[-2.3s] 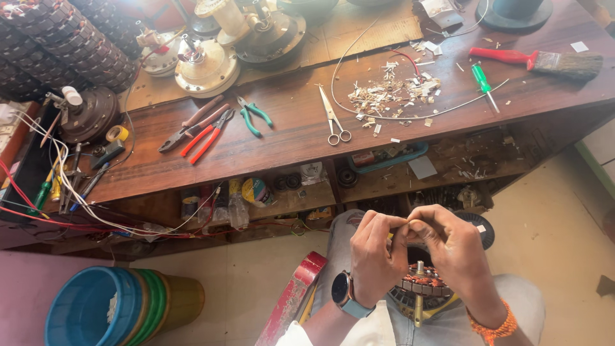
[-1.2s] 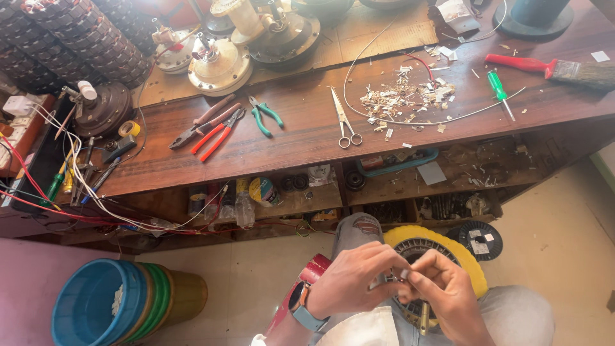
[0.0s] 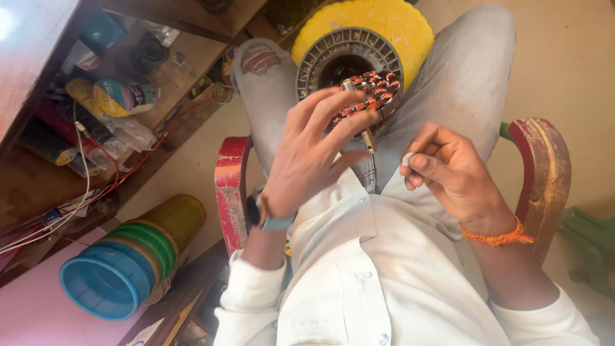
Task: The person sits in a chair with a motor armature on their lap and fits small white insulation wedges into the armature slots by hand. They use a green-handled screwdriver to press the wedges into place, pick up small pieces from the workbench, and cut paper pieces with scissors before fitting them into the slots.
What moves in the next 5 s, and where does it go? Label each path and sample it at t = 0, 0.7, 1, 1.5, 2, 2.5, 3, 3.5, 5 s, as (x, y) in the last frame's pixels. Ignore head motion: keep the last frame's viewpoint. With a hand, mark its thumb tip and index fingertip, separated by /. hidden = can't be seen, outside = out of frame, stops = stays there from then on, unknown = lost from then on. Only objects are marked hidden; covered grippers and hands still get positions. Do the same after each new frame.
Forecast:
motor armature with copper windings and shaft: (363, 104) (353, 81) (324, 75) (291, 57) (281, 20) outside (271, 19) (233, 70) (270, 90)
small white insulation wedge: (408, 160) (373, 69) (367, 65) (352, 50) (352, 46) (370, 62) (359, 54) (346, 63) (362, 80)
left hand: (361, 157)/(364, 118) (357, 93)/(345, 33) (353, 86)/(349, 46) (356, 74)/(344, 30) (341, 57)/(343, 35) (364, 76)/(352, 49) (358, 70)/(343, 40) (348, 75)/(330, 48) (355, 91)/(358, 63)
right hand: (414, 156)/(414, 154) (386, 68)/(383, 61) (383, 63)/(375, 56) (367, 52)/(358, 40) (366, 49)/(363, 37) (384, 65)/(381, 54) (377, 62)/(365, 50) (364, 68)/(350, 60) (375, 82)/(364, 75)

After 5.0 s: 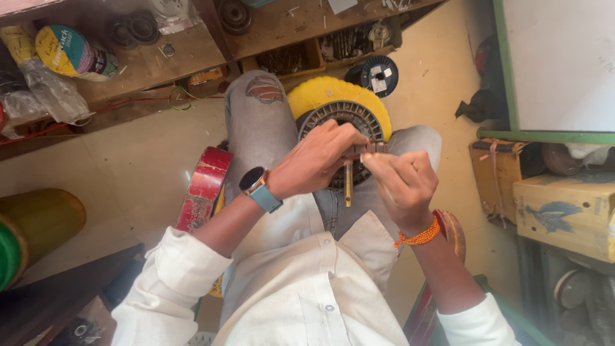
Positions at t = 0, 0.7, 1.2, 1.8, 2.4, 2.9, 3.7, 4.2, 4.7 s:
motor armature with copper windings and shaft: (357, 151) (355, 171) (357, 167) (361, 165) (362, 168) (360, 170) (367, 168) (361, 164) (355, 157)
small white insulation wedge: (363, 157) (361, 193) (361, 192) (365, 192) (368, 194) (366, 195) (374, 194) (366, 187) (365, 181)
left hand: (351, 162)/(366, 144) (357, 199)/(352, 170) (363, 196)/(349, 169) (367, 197)/(353, 169) (368, 195)/(356, 169) (369, 198)/(355, 170) (376, 197)/(362, 171) (344, 181)/(360, 160) (344, 180)/(356, 160)
right hand: (370, 162)/(369, 154) (361, 195)/(367, 170) (361, 191)/(367, 167) (364, 191)/(370, 167) (366, 193)/(372, 168) (366, 195)/(371, 172) (374, 194)/(380, 171) (390, 198)/(379, 189) (373, 184)/(363, 181)

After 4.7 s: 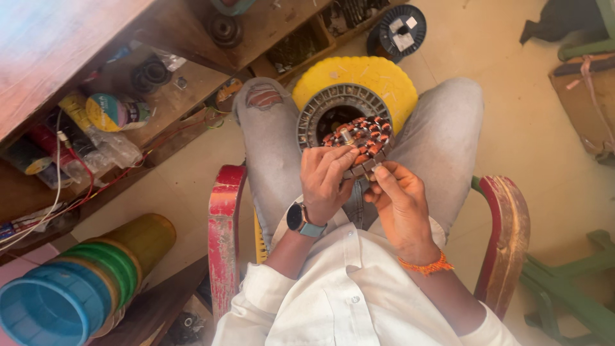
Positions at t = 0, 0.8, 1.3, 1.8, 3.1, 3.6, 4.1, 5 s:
motor armature with copper windings and shaft: (356, 146) (370, 151) (361, 141) (374, 137) (376, 114) (327, 100) (323, 99) (358, 116)
small white insulation wedge: (376, 168) (381, 184) (377, 156) (407, 176) (418, 84) hidden hidden hidden
green-handled screwdriver: hidden hidden outside outside outside outside outside (468, 90)
left hand: (352, 171)/(354, 151) (361, 178)/(370, 161) (357, 162)/(360, 148) (370, 151)/(384, 134) (383, 125)/(394, 91) (325, 122)/(316, 71) (317, 129)/(313, 76) (355, 135)/(351, 104)
right hand: (384, 170)/(374, 168) (390, 178)/(382, 179) (384, 148)/(378, 153) (411, 159)/(413, 150) (423, 81)/(427, 73) outside unknown

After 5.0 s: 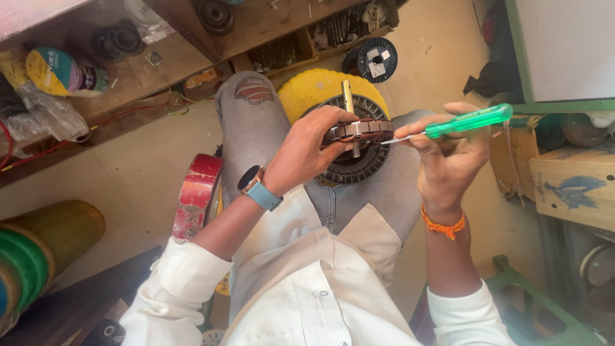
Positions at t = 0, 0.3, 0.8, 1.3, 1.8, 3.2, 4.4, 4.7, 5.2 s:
motor armature with copper windings and shaft: (357, 132) (357, 130) (365, 129) (361, 132) (365, 123) (360, 119) (359, 123) (360, 121) (358, 111)
green-handled screwdriver: (452, 126) (430, 119) (428, 150) (450, 123) (443, 115) (410, 142) hidden hidden hidden
left hand: (350, 149)/(353, 119) (362, 151)/(369, 110) (376, 144)/(379, 118) (363, 146)/(365, 116) (373, 138)/(378, 107) (367, 134)/(376, 107) (362, 134)/(363, 108) (365, 130)/(364, 106) (364, 131)/(362, 89)
right hand: (416, 133)/(447, 107) (397, 123)/(431, 91) (397, 139)/(424, 129) (415, 127)/(435, 112) (417, 118)/(433, 103) (382, 130)/(397, 128) (375, 127)/(362, 113) (378, 128)/(366, 111) (371, 118)/(363, 90)

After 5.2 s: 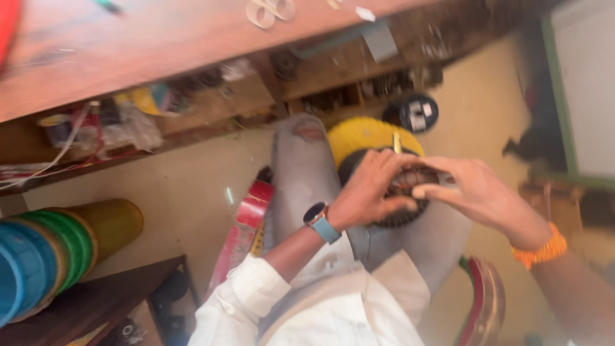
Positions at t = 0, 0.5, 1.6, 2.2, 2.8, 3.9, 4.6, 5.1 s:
motor armature with copper windings and shaft: (406, 179) (386, 175) (415, 179) (415, 179) (408, 179) (418, 172) (405, 176) (406, 177)
small white insulation wedge: hidden hidden (485, 227) (429, 188) (420, 187) (428, 177) (417, 183) (415, 182)
left hand: (411, 200)/(415, 163) (348, 177)/(348, 177) (380, 207)/(381, 201) (381, 201)/(380, 196) (406, 183)/(403, 162) (422, 187)/(427, 161) (408, 188)/(416, 167) (407, 189)/(415, 166)
right hand: (419, 187)/(412, 159) outside (487, 231)/(495, 235) (436, 188)/(439, 187) (424, 191)/(432, 186) (435, 184)/(440, 178) (427, 191)/(429, 183) (423, 192)/(424, 183)

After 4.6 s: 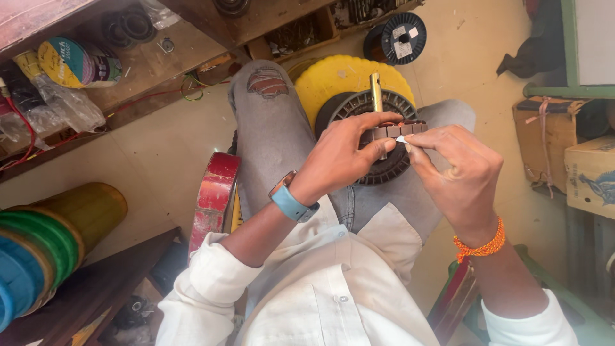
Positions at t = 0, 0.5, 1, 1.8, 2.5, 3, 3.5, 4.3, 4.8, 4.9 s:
motor armature with copper windings and shaft: (386, 132) (388, 132) (384, 136) (393, 141) (413, 145) (405, 137) (395, 139) (400, 142) (407, 139) (407, 138)
small white insulation wedge: (401, 139) (398, 140) (397, 143) (418, 146) (426, 150) (423, 144) (418, 144) (425, 146) hidden hidden
left hand: (390, 146)/(398, 118) (390, 147)/(398, 118) (390, 152)/(399, 118) (411, 158)/(412, 114) (418, 155)/(422, 132) (412, 150)/(413, 127) (399, 156)/(413, 124) (387, 154)/(396, 140) (395, 157)/(401, 143) (396, 156)/(401, 142)
right hand: (412, 147)/(415, 137) (408, 149)/(409, 140) (405, 152)/(404, 144) (423, 152)/(427, 146) (431, 156)/(438, 150) (427, 153)/(430, 146) (421, 150)/(422, 146) (431, 149)/(426, 148) (436, 152)/(433, 146) (436, 150)/(432, 145)

